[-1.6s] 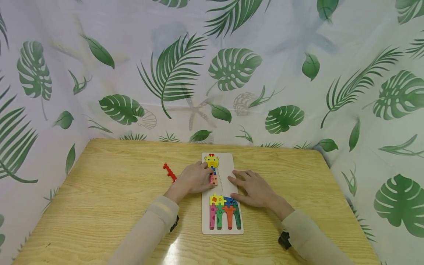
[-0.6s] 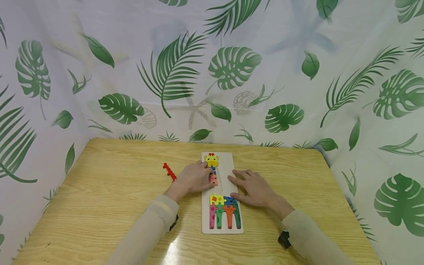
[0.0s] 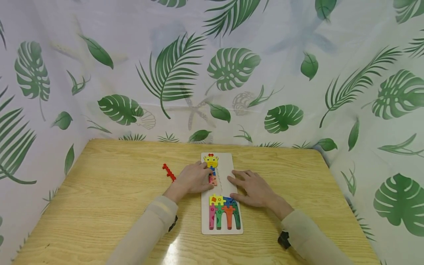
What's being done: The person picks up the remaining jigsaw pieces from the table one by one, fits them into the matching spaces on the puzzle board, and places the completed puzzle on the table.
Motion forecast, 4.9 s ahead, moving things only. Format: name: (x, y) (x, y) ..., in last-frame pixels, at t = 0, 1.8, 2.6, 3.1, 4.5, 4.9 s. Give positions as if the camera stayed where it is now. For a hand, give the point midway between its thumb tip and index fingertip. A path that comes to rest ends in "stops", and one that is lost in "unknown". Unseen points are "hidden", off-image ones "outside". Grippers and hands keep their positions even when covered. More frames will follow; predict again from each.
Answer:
left hand: (220, 175) (204, 178) (194, 184) (185, 188) (171, 203) (170, 206)

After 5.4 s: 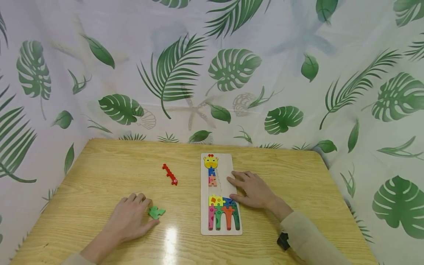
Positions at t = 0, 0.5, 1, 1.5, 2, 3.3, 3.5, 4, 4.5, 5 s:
light green jigsaw piece: (156, 213) (154, 211) (154, 210) (154, 210) (155, 210) (170, 206) (174, 205) (182, 201) (191, 198) (198, 195)
left hand: (166, 205) (163, 203) (164, 202) (166, 202) (167, 203) (181, 199) (185, 198) (193, 194) (201, 190) (207, 189)

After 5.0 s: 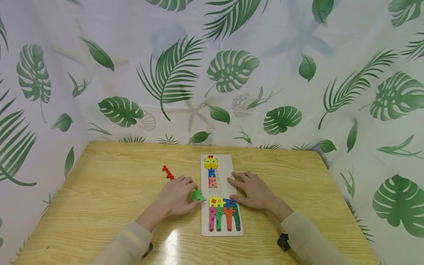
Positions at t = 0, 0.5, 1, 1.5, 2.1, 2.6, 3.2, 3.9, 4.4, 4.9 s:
light green jigsaw piece: (198, 196) (205, 193) (210, 190) stops
left hand: (207, 190) (213, 187) (218, 184) (221, 184) stops

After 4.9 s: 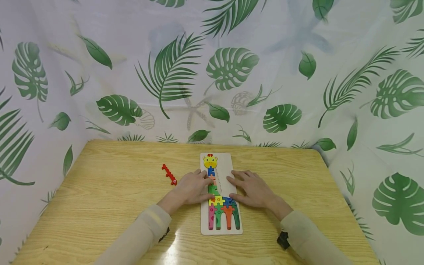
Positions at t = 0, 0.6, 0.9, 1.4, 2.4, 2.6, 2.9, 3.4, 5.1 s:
left hand: (220, 186) (220, 186) (221, 186) (216, 183) (197, 175) (194, 173) (189, 171) (184, 169) (180, 171)

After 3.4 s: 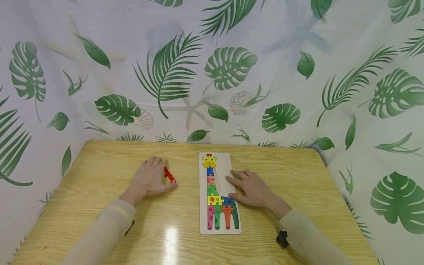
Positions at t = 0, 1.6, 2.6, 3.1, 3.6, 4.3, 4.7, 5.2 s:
long red jigsaw piece: (169, 174) (168, 174) (173, 175) (179, 174) (185, 175) (195, 177) (199, 177) (204, 178)
left hand: (183, 168) (179, 171) (185, 172) (190, 171) (196, 172) (205, 172) (210, 173) (214, 174)

